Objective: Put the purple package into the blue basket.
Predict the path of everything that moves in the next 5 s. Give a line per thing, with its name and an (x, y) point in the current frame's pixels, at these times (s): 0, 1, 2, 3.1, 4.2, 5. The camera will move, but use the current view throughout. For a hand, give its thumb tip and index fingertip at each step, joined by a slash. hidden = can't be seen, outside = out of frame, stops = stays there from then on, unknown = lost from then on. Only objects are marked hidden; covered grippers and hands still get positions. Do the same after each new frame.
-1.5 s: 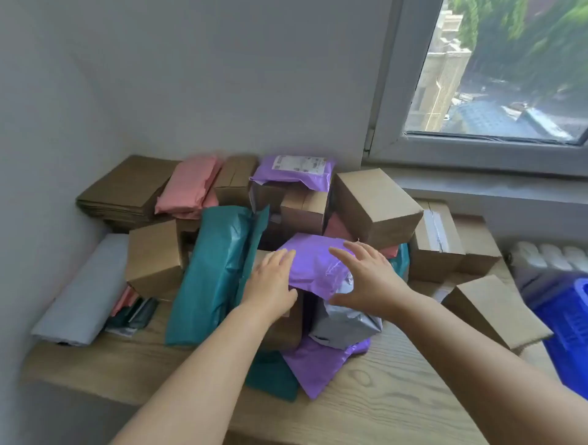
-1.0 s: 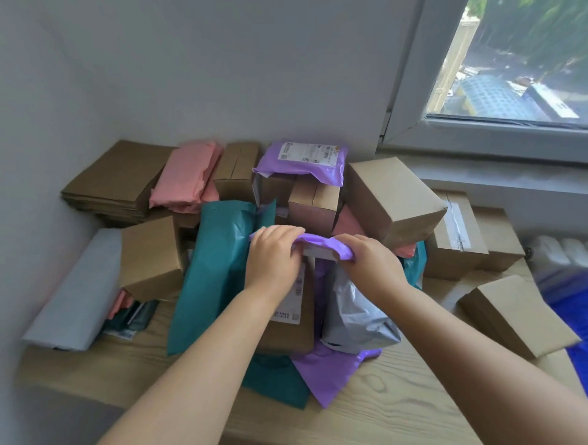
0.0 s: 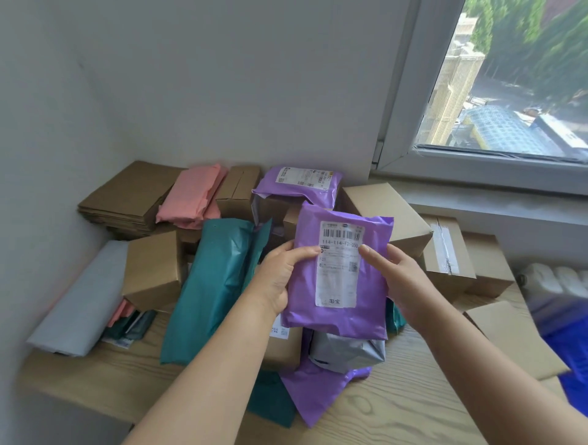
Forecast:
purple mailer package with white label: (338, 272) (374, 273) outside outside (575, 391) (572, 391)
left hand: (321, 251)/(321, 244) (351, 242)/(352, 244) outside outside (583, 433)/(561, 394) (573, 421)/(554, 390)
right hand: (360, 247)/(357, 247) (392, 271)/(391, 266) outside outside outside/(569, 386) outside/(567, 386)

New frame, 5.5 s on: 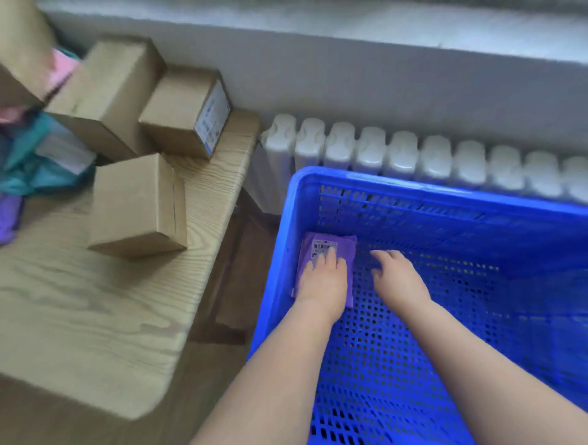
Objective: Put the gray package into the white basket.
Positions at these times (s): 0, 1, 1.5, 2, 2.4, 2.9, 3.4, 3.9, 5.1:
gray plastic mailer package: outside outside outside outside outside outside (13, 255) outside outside
left hand: (330, 287)/(338, 250) outside outside outside outside outside outside outside outside
right hand: (377, 269)/(372, 250) outside outside outside outside outside outside/(26, 241) outside outside

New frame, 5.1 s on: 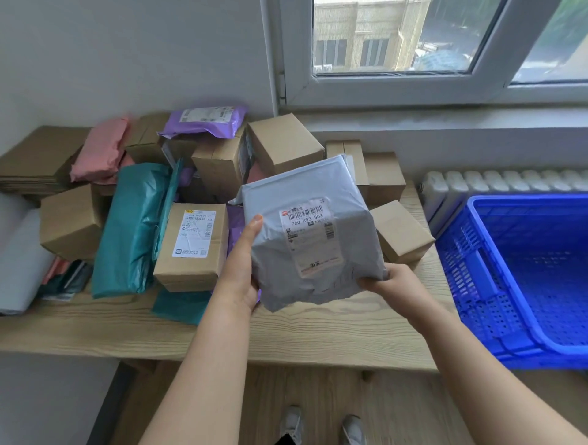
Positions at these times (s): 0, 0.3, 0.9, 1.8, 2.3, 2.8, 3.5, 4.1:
gray plastic mailer package: (311, 234) (323, 245) (345, 241) (375, 249) (563, 305) outside outside outside
left hand: (266, 217)/(280, 224) (277, 235)/(296, 244) (312, 236)/(323, 238) (322, 242)/(329, 240) (529, 260)/(515, 266) outside outside outside
right hand: (358, 284)/(361, 285) (375, 261)/(374, 273) (424, 238)/(392, 247) (422, 263)/(405, 254) outside/(576, 316) outside outside outside

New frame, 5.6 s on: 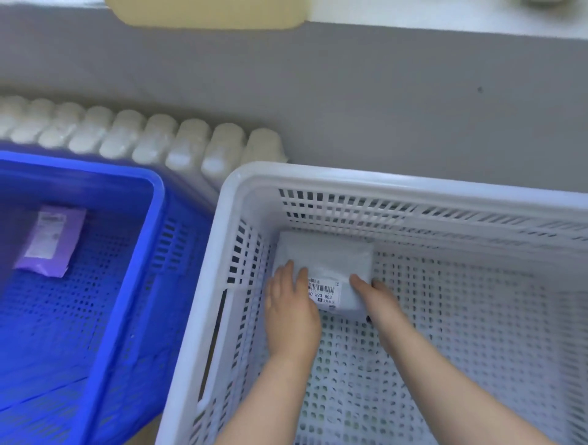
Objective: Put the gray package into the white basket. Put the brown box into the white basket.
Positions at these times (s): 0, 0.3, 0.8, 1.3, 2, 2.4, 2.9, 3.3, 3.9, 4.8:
gray plastic mailer package: (324, 273) (319, 273) (322, 288) stops
left hand: (306, 303)/(303, 270) (295, 311)/(300, 266) (303, 306)/(302, 266) (124, 338)/(150, 283) outside outside outside outside outside outside
right hand: (351, 274)/(355, 278) (347, 274)/(355, 276) (349, 288)/(365, 281) (240, 274)/(233, 284) outside outside outside outside outside outside

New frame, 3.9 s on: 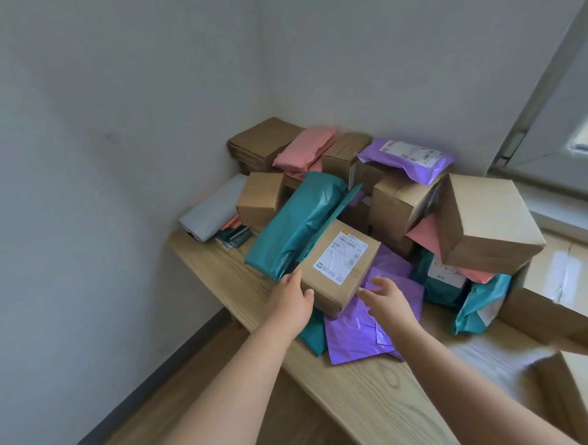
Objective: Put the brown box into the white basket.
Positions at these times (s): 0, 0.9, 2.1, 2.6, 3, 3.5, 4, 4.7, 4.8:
brown cardboard box with white label: (337, 265) (342, 272) (431, 294) (467, 321) outside hidden hidden hidden hidden
left hand: (309, 285)/(298, 265) (317, 277)/(308, 272) (396, 272)/(394, 262) (442, 301)/(440, 279) outside unknown
right hand: (358, 289)/(369, 280) (352, 279)/(367, 282) (465, 320)/(456, 290) (513, 340)/(480, 315) outside unknown

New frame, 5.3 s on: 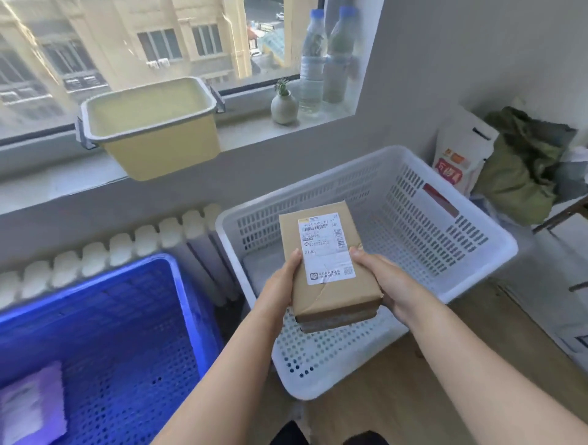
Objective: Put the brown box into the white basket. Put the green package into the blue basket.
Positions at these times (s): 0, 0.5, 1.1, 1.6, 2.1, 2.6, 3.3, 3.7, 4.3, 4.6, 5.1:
brown cardboard box with white label: (329, 263) (316, 302) (300, 321) (297, 321) (300, 320) (300, 320) hidden hidden hidden hidden hidden
left hand: (301, 254)/(313, 265) (303, 298)/(296, 315) (284, 332)/(270, 321) (294, 327)/(279, 310) (292, 302)/(280, 281) (176, 342)/(159, 318) outside unknown
right hand: (348, 250)/(347, 258) (331, 295)/(329, 299) (313, 310)/(313, 307) (308, 309)/(310, 306) (306, 267)/(312, 278) (216, 264)/(212, 262) outside unknown

